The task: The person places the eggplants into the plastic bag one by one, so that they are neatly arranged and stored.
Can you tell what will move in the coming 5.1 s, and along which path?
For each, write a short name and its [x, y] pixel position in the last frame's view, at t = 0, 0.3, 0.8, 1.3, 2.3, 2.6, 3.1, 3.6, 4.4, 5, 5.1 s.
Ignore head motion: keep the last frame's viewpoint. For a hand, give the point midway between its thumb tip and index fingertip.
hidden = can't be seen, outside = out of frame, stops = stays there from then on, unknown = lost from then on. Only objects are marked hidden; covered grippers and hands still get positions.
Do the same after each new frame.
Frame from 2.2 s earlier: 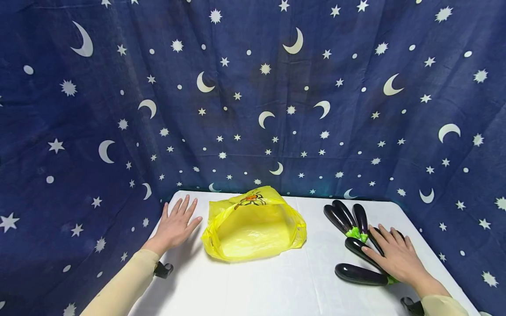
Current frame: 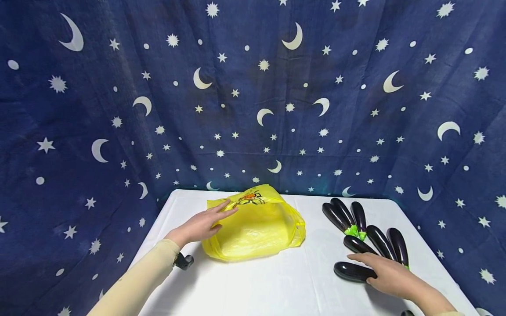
dark purple eggplant: [357, 273] [357, 273] [357, 273] [349, 268] [342, 266] [341, 265] [339, 266] [330, 261] [273, 235] [249, 226] [246, 225]
right hand: [362, 271] [363, 272] [362, 270] [350, 265] [345, 265] [345, 266] [342, 268] [334, 260] [279, 234] [254, 224] [250, 225]

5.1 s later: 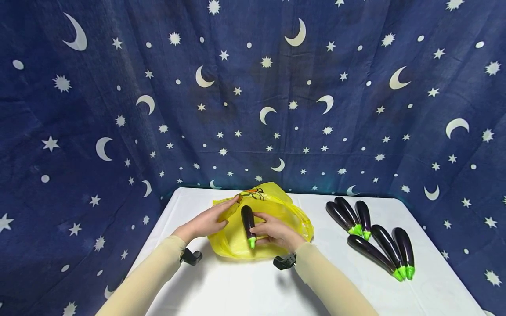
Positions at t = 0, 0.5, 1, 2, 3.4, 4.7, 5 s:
dark purple eggplant: [248, 224] [239, 224] [236, 223] [233, 223] [229, 228] stops
right hand: [253, 223] [242, 222] [238, 220] [232, 221] [252, 229] [341, 228] [357, 234]

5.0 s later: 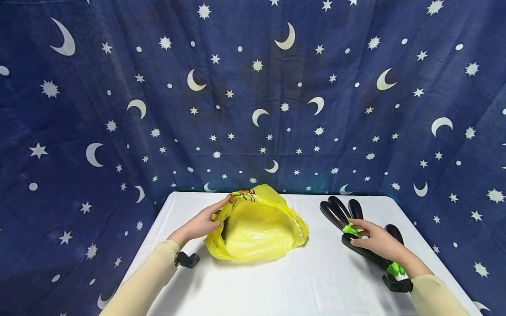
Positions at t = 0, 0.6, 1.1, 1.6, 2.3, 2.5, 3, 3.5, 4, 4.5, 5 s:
dark purple eggplant: [366, 254] [366, 254] [365, 250] [363, 250] [353, 253] [353, 253] [353, 253] [353, 253] [352, 253] [350, 250] [328, 240]
right hand: [351, 232] [365, 243] [367, 246] [365, 248] [357, 251] [359, 253] [358, 254] [357, 253] [357, 252] [355, 249] [334, 238]

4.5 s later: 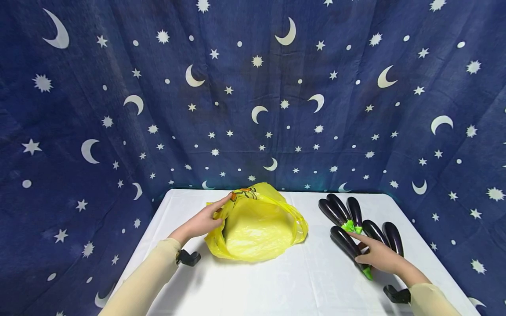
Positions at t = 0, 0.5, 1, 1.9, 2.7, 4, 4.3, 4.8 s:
dark purple eggplant: [349, 248] [327, 238] [296, 236] [258, 226] [242, 221] [234, 226] [232, 226] [231, 229]
right hand: [354, 247] [334, 237] [302, 234] [260, 225] [244, 220] [234, 221] stops

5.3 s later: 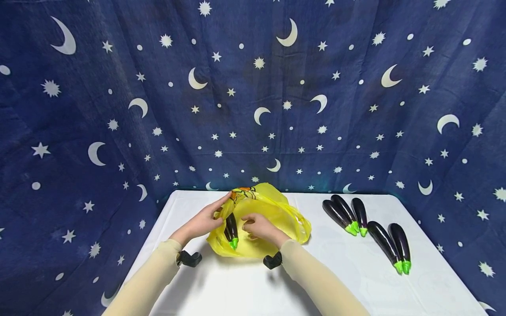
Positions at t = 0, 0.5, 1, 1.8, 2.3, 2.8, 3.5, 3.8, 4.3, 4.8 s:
right hand: [242, 226] [256, 231] [292, 230] [349, 218] [384, 221] [405, 232] [410, 239] [411, 242] stops

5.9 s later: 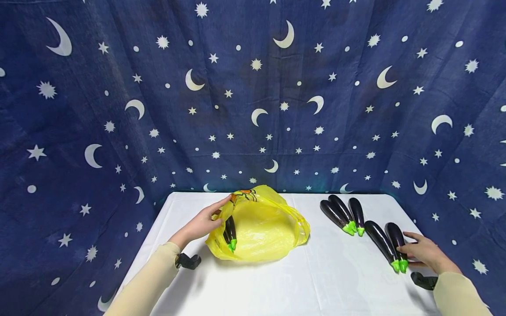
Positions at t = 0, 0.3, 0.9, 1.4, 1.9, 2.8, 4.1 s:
dark purple eggplant: [397, 245] [397, 245] [397, 245] [398, 244] [403, 226] [358, 210] [291, 221]
right hand: [405, 244] [405, 243] [405, 244] [406, 242] [413, 225] [367, 208] [298, 218]

